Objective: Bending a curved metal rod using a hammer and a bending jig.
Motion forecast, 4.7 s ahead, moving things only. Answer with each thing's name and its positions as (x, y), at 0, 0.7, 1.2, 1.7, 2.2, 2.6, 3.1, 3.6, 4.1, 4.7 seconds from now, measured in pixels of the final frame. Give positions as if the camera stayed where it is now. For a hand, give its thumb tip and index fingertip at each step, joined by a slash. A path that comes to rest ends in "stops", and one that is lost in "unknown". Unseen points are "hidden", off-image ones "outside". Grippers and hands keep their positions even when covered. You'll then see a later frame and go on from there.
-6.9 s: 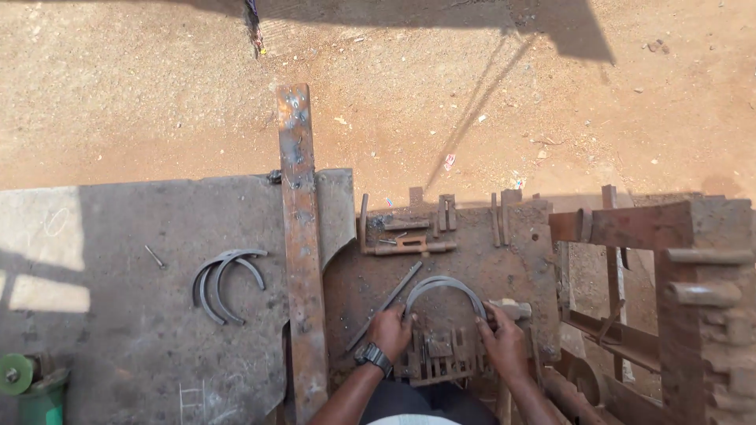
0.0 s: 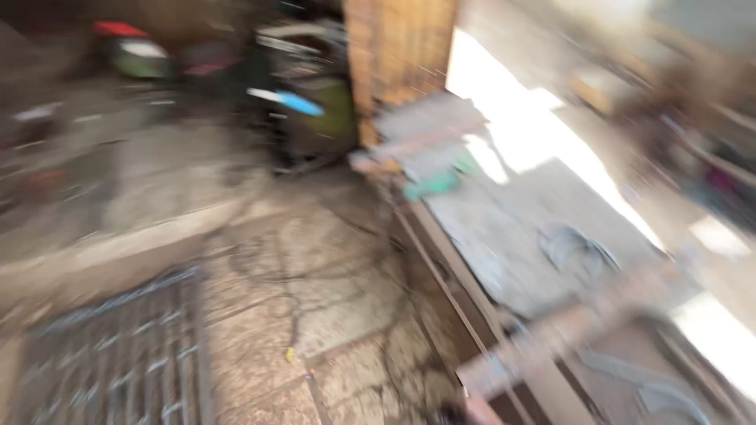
curved steel rod: hidden outside outside (748, 401) (740, 402) (746, 401) (741, 400) (743, 403) (739, 402) (755, 392)
right hand: (448, 405)/(439, 396) outside outside outside outside outside outside outside outside outside

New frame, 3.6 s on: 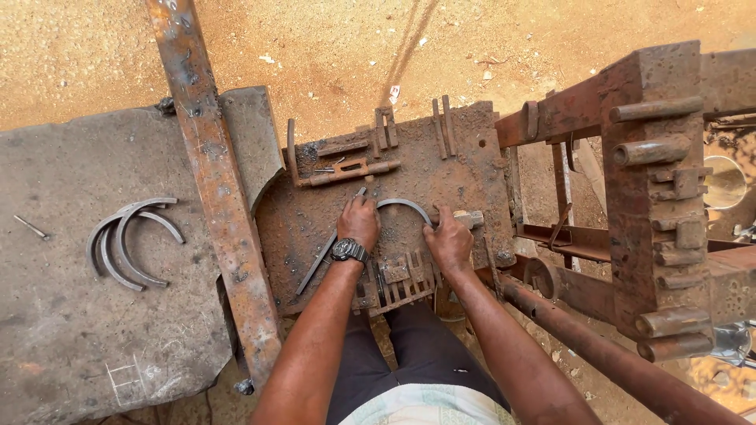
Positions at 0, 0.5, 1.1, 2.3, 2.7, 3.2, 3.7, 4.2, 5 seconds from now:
curved steel rod: (399, 202) (398, 202) (392, 204) (416, 240) (484, 227) (578, 196) (592, 195) (592, 196) (620, 199)
wooden-handled hammer: (471, 229) (471, 229) (471, 229) (471, 229) (471, 229) (444, 270) (469, 311) (487, 339) (503, 349)
left hand: (373, 212)/(372, 206) (375, 212)/(372, 206) (355, 226)/(353, 213) (416, 289)/(412, 207) (511, 293)/(480, 194) (600, 245)/(548, 158) (609, 249)/(565, 150) (588, 230)/(566, 142) (569, 172)/(572, 161)
right hand: (426, 226)/(439, 209) (426, 229)/(443, 208) (430, 231)/(442, 206) (437, 244)/(440, 232) (479, 235)/(480, 219) (442, 317)/(460, 305) (454, 354)/(460, 353) (453, 378)/(458, 374) (470, 390)/(477, 383)

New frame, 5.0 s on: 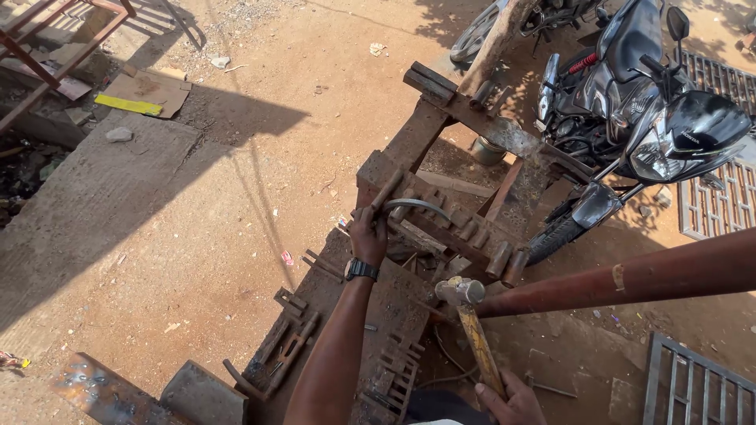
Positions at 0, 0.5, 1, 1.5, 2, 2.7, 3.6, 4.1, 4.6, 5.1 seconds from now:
curved steel rod: (417, 203) (411, 211) (414, 216) (392, 209) (379, 197) (384, 199) (324, 316) (319, 337) (312, 337) (310, 337)
wooden-handled hammer: (476, 335) (667, 336) (520, 256) (514, 327) (501, 331) (473, 215) (387, 291) (379, 280) stops
left hand: (382, 214)/(377, 209) (381, 210)/(374, 210) (386, 214)/(376, 212) (378, 229)/(370, 224) (362, 220)/(356, 214) (365, 203)/(361, 194) (343, 310)/(337, 299) (333, 346)/(316, 335) (332, 385)/(317, 386) (334, 387)/(315, 384)
right hand: (478, 385)/(481, 375) (610, 379)/(589, 344) (481, 311)/(490, 316) (489, 364)/(496, 365) (488, 378)/(491, 370) (477, 283)/(485, 283) (398, 320)/(396, 299) (359, 331)/(360, 324) (347, 322)/(347, 313) (350, 324)/(345, 312)

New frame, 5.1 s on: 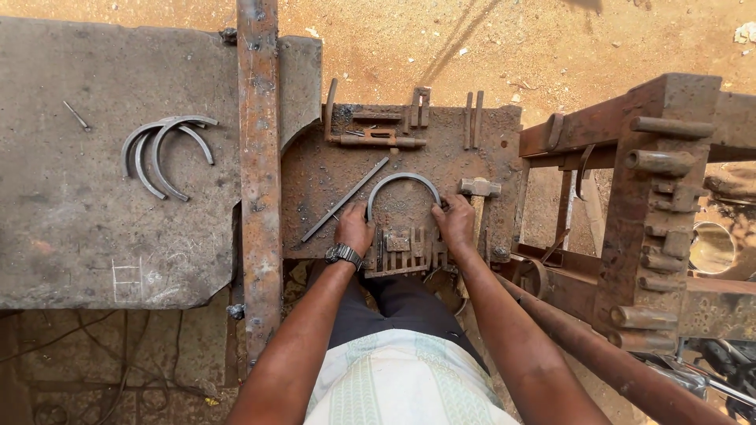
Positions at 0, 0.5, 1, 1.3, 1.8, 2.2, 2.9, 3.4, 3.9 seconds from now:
curved steel rod: (403, 176) (406, 173) (406, 172) (406, 172) (407, 174) (408, 172) (409, 171) (411, 172) (433, 171)
left hand: (373, 223)/(366, 204) (373, 221)/(365, 202) (372, 221)/(366, 202) (369, 225)/(366, 202) (374, 221)/(367, 206) (374, 222)/(368, 208) (382, 197)/(374, 186) (382, 196)/(376, 187) (395, 193)/(385, 184)
right hand: (434, 207)/(443, 197) (435, 210)/(443, 199) (436, 208)/(444, 200) (433, 211)/(443, 201) (436, 208)/(443, 201) (438, 207)/(444, 201) (431, 186)/(437, 175) (432, 186)/(438, 178) (456, 193)/(464, 182)

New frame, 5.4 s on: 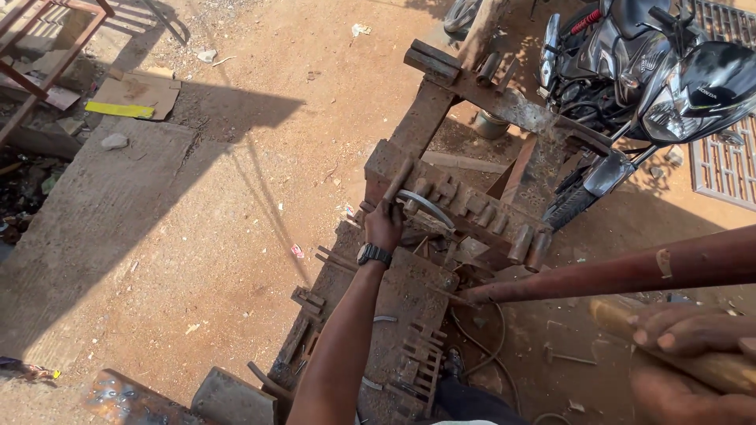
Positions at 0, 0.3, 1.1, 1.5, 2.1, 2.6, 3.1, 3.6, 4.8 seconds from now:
curved steel rod: (425, 203) (428, 195) (421, 195) (410, 196) (345, 319) (345, 327) stops
wooden-handled hammer: (703, 354) (491, 244) (474, 233) (493, 278) (405, 284) stops
left hand: (397, 203)/(395, 206) (398, 206)/(392, 209) (394, 206)/(388, 208) (384, 221)/(380, 222) (348, 365)/(348, 368) (359, 369)/(355, 374) (365, 375)/(355, 377) stops
right hand: (709, 350)/(651, 322) (484, 269)/(485, 281) (490, 257)/(488, 265) (494, 314)/(487, 311) (402, 306)/(395, 284) (380, 314)/(372, 303) (381, 316)/(372, 304) (381, 315)/(371, 304) (383, 311)/(385, 305)

